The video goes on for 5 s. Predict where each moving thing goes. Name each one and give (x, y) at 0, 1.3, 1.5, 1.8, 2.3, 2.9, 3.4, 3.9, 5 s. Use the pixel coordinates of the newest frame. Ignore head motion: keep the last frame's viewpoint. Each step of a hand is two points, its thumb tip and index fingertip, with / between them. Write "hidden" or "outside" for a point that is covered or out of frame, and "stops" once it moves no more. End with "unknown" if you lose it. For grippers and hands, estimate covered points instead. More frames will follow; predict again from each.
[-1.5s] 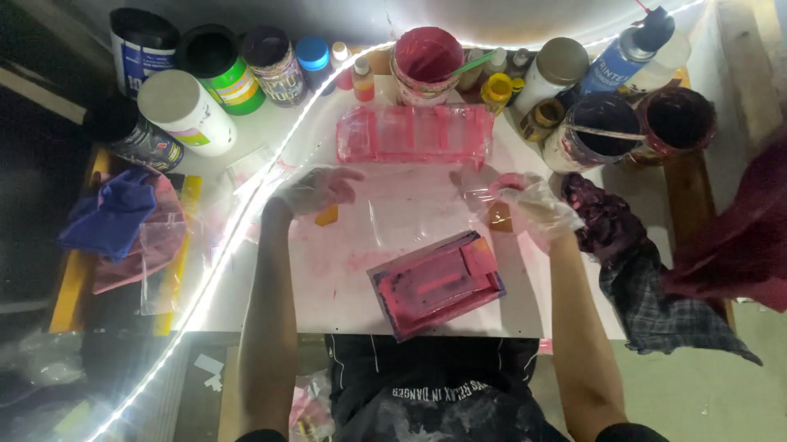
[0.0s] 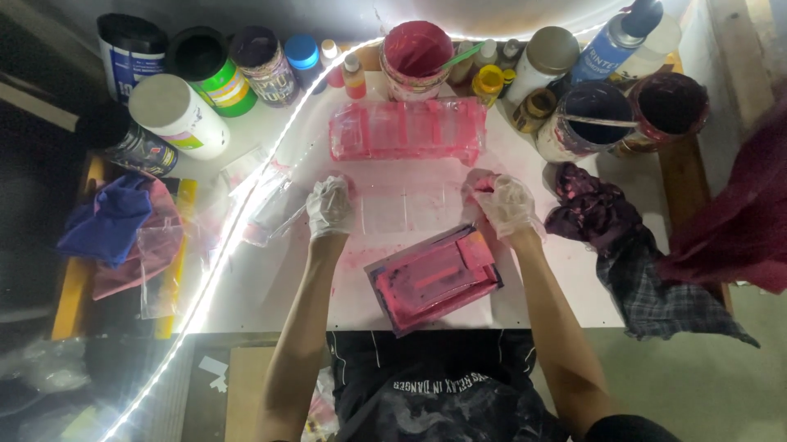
left hand: (344, 195)/(349, 192) (359, 194)/(352, 195) (363, 187)/(352, 186) (356, 197)/(348, 188) (351, 194)/(349, 190) (351, 191)/(342, 187) (347, 187)/(343, 187) (386, 199)/(377, 208) (354, 204)/(354, 203)
right hand: (472, 194)/(474, 191) (474, 195)/(478, 194) (481, 195)/(483, 197) (472, 192)/(478, 188) (481, 200)/(481, 195) (473, 199)/(477, 195) (498, 190)/(493, 199) (490, 181)/(489, 179) (467, 192)/(470, 188)

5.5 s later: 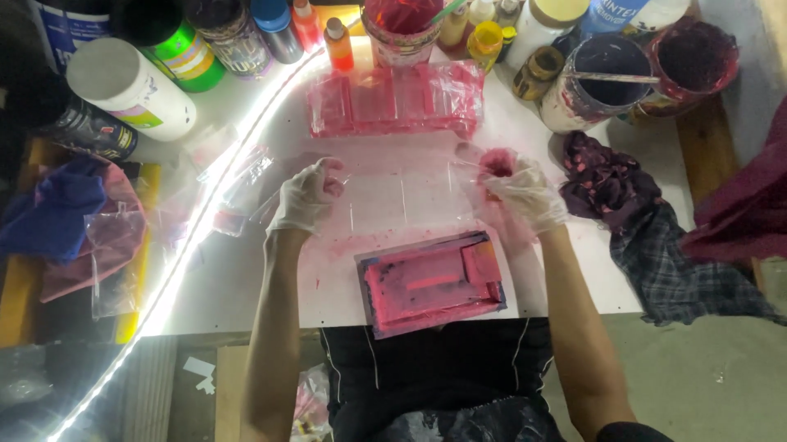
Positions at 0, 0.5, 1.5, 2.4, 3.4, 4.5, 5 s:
clear plastic sheet: (406, 199) (405, 197) (408, 198) (437, 195) (401, 204) stops
left hand: (336, 184)/(341, 168) (333, 175)/(336, 160) (341, 179)/(343, 184) (437, 195)/(433, 189) (314, 180)/(322, 177) (319, 197)/(325, 183) (320, 191)/(318, 185)
right hand: (474, 187)/(473, 175) (475, 184)/(479, 162) (512, 150)/(508, 160) (569, 112)/(539, 154) (473, 179)/(473, 170) (472, 180)/(470, 165) (480, 171)/(477, 166)

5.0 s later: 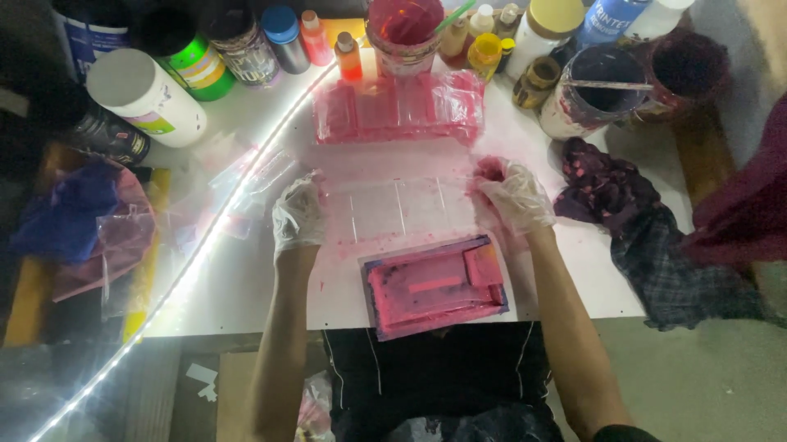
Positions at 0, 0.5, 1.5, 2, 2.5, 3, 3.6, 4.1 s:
clear plastic sheet: (401, 207) (401, 208) (359, 178) stops
pink-inked screen printing frame: (434, 286) (434, 286) (440, 289) (441, 291) (447, 296) (468, 269) (451, 228) (393, 193)
small orange squeegee: (482, 265) (482, 265) (484, 269) (481, 267) (488, 263) (509, 230) (497, 194) (532, 166)
left hand: (325, 194)/(323, 189) (327, 202)/(327, 198) (383, 257)/(373, 263) (413, 226)/(398, 224) (412, 219)/(393, 208) (409, 238)/(388, 217) (403, 217)/(379, 184) (360, 193)/(338, 159)
right hand: (481, 175)/(478, 170) (470, 183)/(469, 176) (493, 269)/(488, 273) (491, 267)/(484, 269) (497, 261)/(494, 258) (515, 228)/(524, 219) (502, 190)/(515, 177) (542, 161)/(545, 152)

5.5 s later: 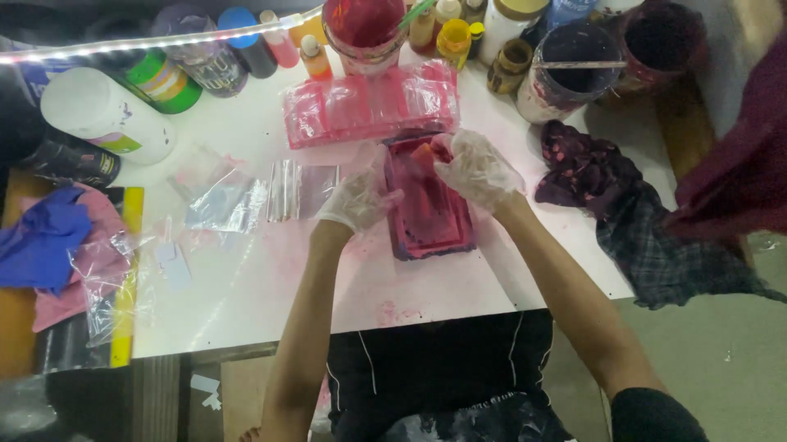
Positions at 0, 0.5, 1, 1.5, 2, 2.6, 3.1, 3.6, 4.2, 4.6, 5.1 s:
small orange squeegee: (429, 156) (417, 153) (413, 152) (424, 220) (410, 147) (423, 222) (417, 147) (424, 201) (429, 176) (420, 164) (431, 228)
left hand: (400, 194)/(385, 140) (411, 245)/(387, 155) (409, 255)/(393, 161) (409, 252)/(392, 161) (411, 251)/(391, 160) (412, 248)/(393, 158) (409, 252)/(392, 163) (410, 253)/(394, 163) (407, 251)/(396, 166) (403, 237)/(390, 208) (409, 252)/(395, 171)
right hand: (439, 153)/(439, 149) (429, 146)/(428, 137) (422, 162)/(421, 146) (434, 222)/(421, 226) (402, 158)/(405, 151) (421, 227)/(425, 211) (411, 167)/(410, 156) (418, 212)/(417, 201) (433, 181)/(431, 172) (414, 178)/(412, 170) (436, 233)/(434, 225)

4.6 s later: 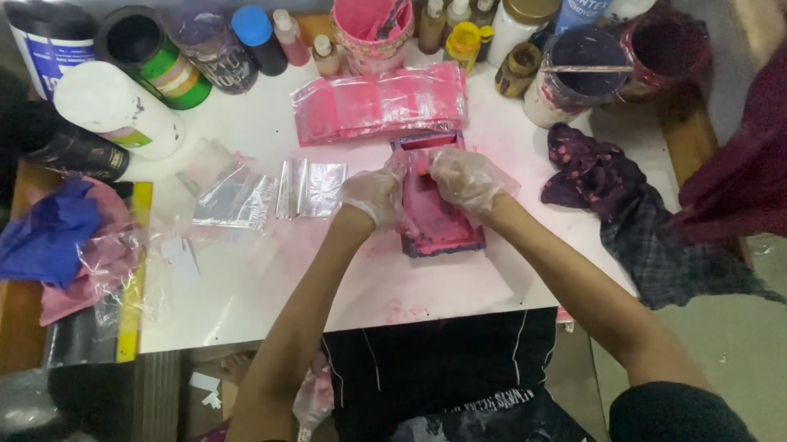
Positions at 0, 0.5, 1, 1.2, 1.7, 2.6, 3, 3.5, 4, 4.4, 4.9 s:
small orange squeegee: (425, 165) (436, 227) (418, 148) (419, 147) (431, 206) (421, 155) (432, 205) (425, 164) (424, 176) (432, 220) (421, 148)
left hand: (412, 234)/(398, 206) (419, 249)/(404, 169) (412, 241)/(407, 162) (406, 233)/(409, 160) (410, 237)/(406, 156) (411, 245)/(404, 159) (406, 239)/(407, 156) (409, 236)/(403, 164) (409, 232)/(405, 160) (410, 239)/(400, 158) (402, 236)/(407, 156)
right hand: (419, 178)/(417, 170) (442, 232)/(439, 224) (422, 159)/(420, 154) (418, 158)/(415, 153) (440, 213)/(436, 206) (423, 158)/(419, 154) (442, 215)/(440, 210) (428, 186)/(434, 178) (419, 174)/(425, 169) (444, 219)/(440, 222) (417, 164)/(417, 170)

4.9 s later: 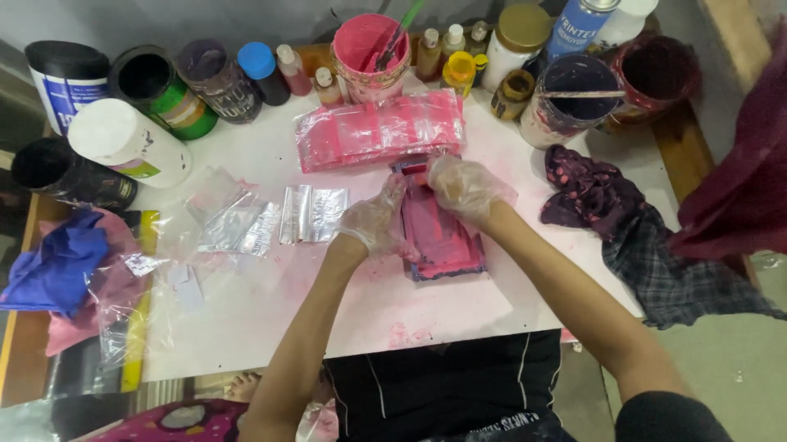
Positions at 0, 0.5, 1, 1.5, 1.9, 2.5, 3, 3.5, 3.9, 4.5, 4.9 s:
pink-inked screen printing frame: (439, 219) (435, 218) (439, 219) (434, 217) (436, 218) (434, 215) (435, 216) (439, 222) (439, 217) (437, 216) (469, 207)
small orange squeegee: (421, 176) (436, 241) (423, 175) (430, 228) (433, 219) (424, 229) (436, 240) (423, 166) (428, 164) (428, 164) (457, 146)
left hand: (403, 261)/(408, 182) (418, 263)/(403, 181) (413, 262)/(404, 182) (405, 265)/(404, 184) (412, 266)/(404, 180) (405, 262)/(405, 181) (417, 261)/(402, 177) (420, 267)/(407, 184) (414, 231)/(398, 193) (400, 249)/(391, 222) (398, 249)/(387, 221)
right hand: (417, 190)/(417, 195) (431, 252)/(433, 251) (417, 195)/(419, 195) (427, 243)/(427, 239) (441, 234)/(440, 229) (429, 249)/(426, 241) (440, 251)/(428, 250) (421, 151)/(426, 134) (477, 165)/(485, 163) (462, 237)/(476, 227) (500, 225)/(513, 214)

